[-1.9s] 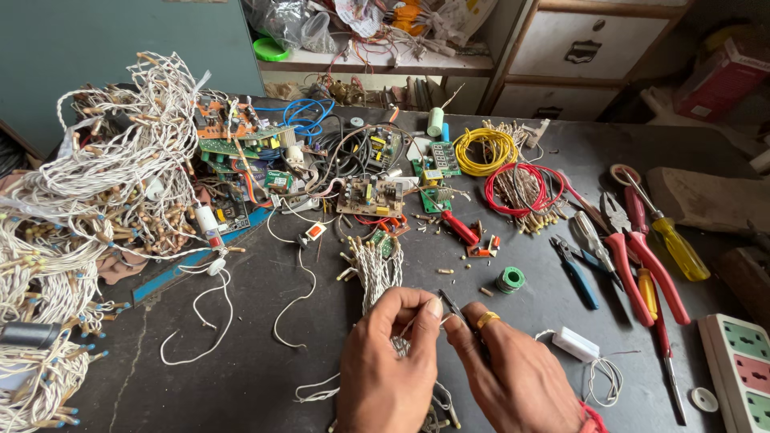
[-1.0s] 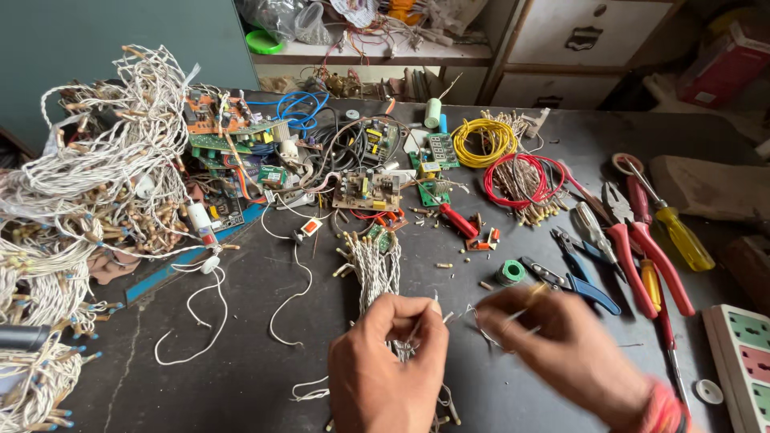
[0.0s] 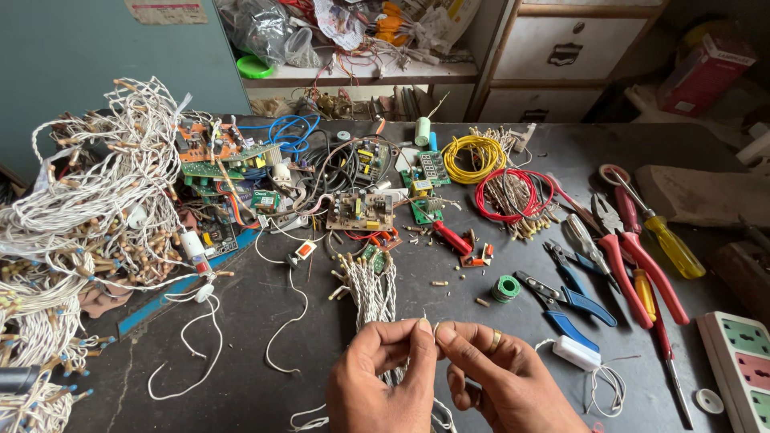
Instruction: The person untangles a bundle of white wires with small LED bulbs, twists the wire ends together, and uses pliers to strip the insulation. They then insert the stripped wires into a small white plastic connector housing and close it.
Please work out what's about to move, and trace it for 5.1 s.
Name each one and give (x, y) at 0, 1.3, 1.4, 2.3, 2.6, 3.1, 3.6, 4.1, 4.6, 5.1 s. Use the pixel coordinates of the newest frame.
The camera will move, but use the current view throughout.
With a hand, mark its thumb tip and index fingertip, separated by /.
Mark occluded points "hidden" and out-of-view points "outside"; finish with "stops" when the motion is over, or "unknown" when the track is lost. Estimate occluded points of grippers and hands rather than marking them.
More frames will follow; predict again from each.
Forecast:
left hand: (431, 324)/(419, 324) (419, 312)/(420, 316) (409, 303)/(414, 302) (441, 324)/(439, 315) (444, 325)/(438, 320) (438, 319)/(433, 325) (435, 345)/(423, 343) (433, 340)/(431, 329) (421, 329)/(417, 316) (436, 341)/(435, 337)
right hand: (450, 336)/(432, 339) (469, 319)/(454, 320) (463, 322)/(448, 326) (460, 325)/(450, 327) (458, 322)/(450, 324) (462, 339)/(460, 317) (467, 361)/(447, 337) (477, 363)/(467, 343) (455, 348)/(457, 312) (456, 339)/(452, 342)

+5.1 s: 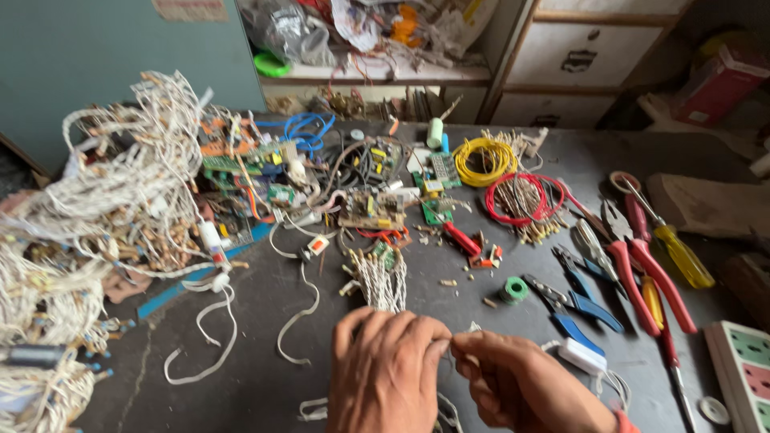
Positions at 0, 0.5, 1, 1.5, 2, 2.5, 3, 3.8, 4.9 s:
bundle of white LED string lights: (387, 306) (387, 308) (387, 309) (386, 305) (386, 301) (387, 351) (403, 339) (405, 325) (401, 325)
left hand: (442, 339)/(442, 336) (437, 345)/(435, 331) (444, 347)/(443, 336) (441, 345)/(439, 329) (441, 338)/(436, 330) (410, 395)/(347, 333) (400, 365)/(356, 310) (396, 325)/(368, 295) (391, 326)/(363, 302)
right hand: (462, 339)/(458, 341) (455, 349)/(459, 334) (466, 344)/(468, 340) (468, 353)/(462, 337) (471, 334)/(474, 342) (442, 391)/(452, 390) (457, 362)/(437, 354) (484, 327)/(448, 330) (478, 327)/(442, 328)

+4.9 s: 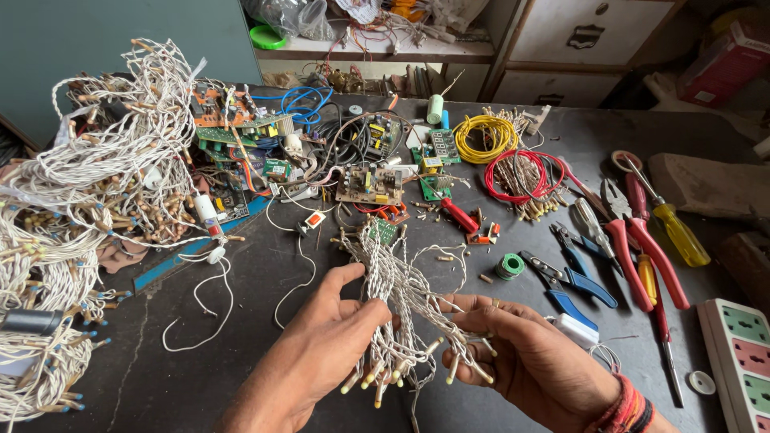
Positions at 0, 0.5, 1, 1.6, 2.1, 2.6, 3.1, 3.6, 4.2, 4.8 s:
bundle of white LED string lights: (397, 301) (397, 301) (376, 304) (364, 299) (366, 315) (367, 321) (357, 333) (341, 343) stops
left hand: (387, 301)/(360, 278) (385, 304)/(356, 279) (414, 307)/(323, 282) (350, 335)/(331, 294) (364, 340)/(349, 305) (391, 329)/(371, 262) (414, 314)/(413, 306) (444, 320)/(445, 309) (432, 304)/(438, 291) (419, 296)/(411, 292)
right hand: (474, 303)/(438, 304) (464, 315)/(433, 311) (431, 388)/(404, 374) (425, 360)/(426, 339) (438, 333)/(432, 313) (443, 325)/(441, 335) (463, 312)/(447, 300) (477, 305)/(467, 303) (447, 322)/(446, 302) (453, 316)/(448, 311)

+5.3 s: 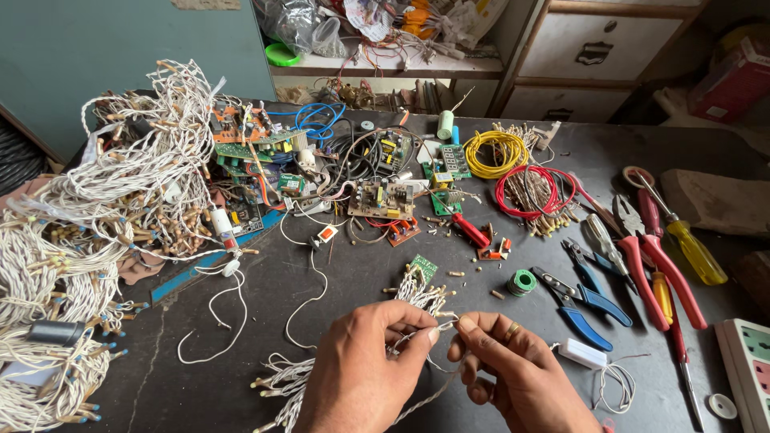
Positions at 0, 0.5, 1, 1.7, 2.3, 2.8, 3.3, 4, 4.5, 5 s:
left hand: (432, 332)/(427, 320) (436, 321)/(437, 310) (433, 332)/(426, 317) (423, 309)/(429, 320) (445, 301)/(446, 309) (432, 290)/(436, 300) (459, 320)/(462, 325) (458, 323)/(451, 324) (456, 317)/(439, 320) (456, 313)/(467, 311)
right hand: (470, 323)/(459, 329) (473, 323)/(458, 329) (474, 322)/(461, 329) (462, 335)/(453, 338) (487, 313)/(474, 313) (475, 324)/(469, 301) (491, 310)/(467, 306) (494, 317)/(477, 324) (509, 300)/(512, 278) (469, 338)/(460, 299)

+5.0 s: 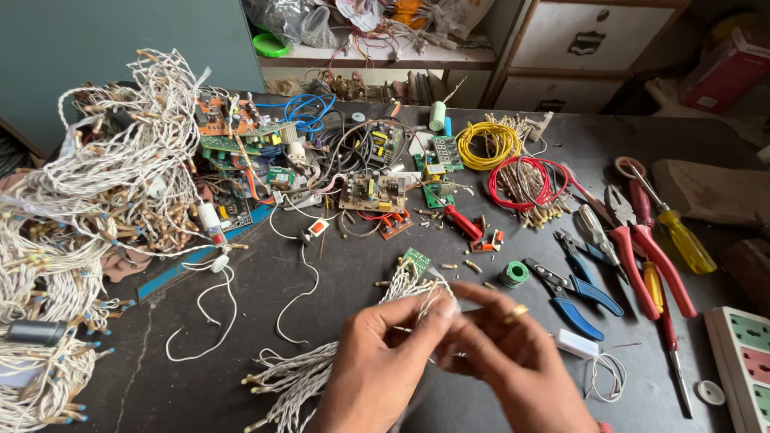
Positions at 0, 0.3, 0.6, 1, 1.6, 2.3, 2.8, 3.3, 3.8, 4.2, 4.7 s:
blue-handled wire stripper: (567, 292) (567, 292) (567, 292) (567, 292) (567, 292) (567, 292) (567, 292) (595, 284) (494, 313) (477, 325) (473, 326)
left hand: (450, 306)/(461, 304) (412, 285)/(408, 275) (403, 288)/(398, 291) (420, 298)/(414, 295) (439, 302)/(432, 302) (441, 320)/(443, 322) (439, 315)/(448, 330) (439, 309)/(442, 320) (434, 298)/(442, 304) stops
right hand: (463, 331)/(454, 292) (472, 316)/(470, 306) (477, 307)/(464, 312) (487, 309)/(465, 313) (452, 330)/(447, 320) (465, 325)/(458, 322) (521, 296)/(528, 260) (581, 299)/(600, 274) (476, 326)/(481, 285) (464, 339)/(460, 283) (459, 339)/(468, 313)

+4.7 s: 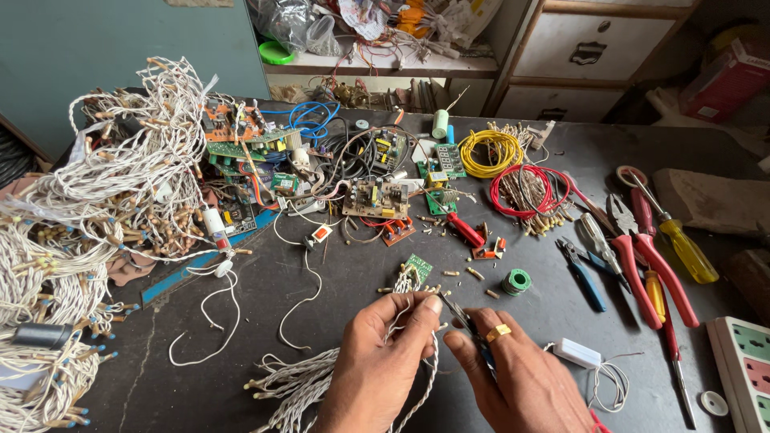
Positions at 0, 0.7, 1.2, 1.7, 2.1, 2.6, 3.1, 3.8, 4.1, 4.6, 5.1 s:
blue-handled wire stripper: (475, 333) (523, 315) (519, 320) (517, 313) (484, 333) (479, 335) (479, 334) (569, 284) (589, 283) (571, 283) (571, 283)
left hand: (435, 305)/(440, 313) (449, 331)/(442, 322) (464, 336)/(451, 325) (447, 309)/(446, 304) (441, 301)/(441, 299) (442, 307)/(442, 305) (444, 311)/(444, 310) (450, 319)/(451, 311) (459, 308)/(469, 295) (448, 304)/(454, 287) (446, 304)/(449, 288)
right hand: (460, 347)/(469, 320) (485, 330)/(478, 302) (477, 332)/(476, 316) (489, 313)/(489, 290) (460, 338)/(464, 292) (453, 335)/(465, 297) (453, 333)/(467, 308) (585, 242)/(557, 271) (561, 282)/(591, 265) (464, 332)/(446, 325) (484, 316)/(472, 295)

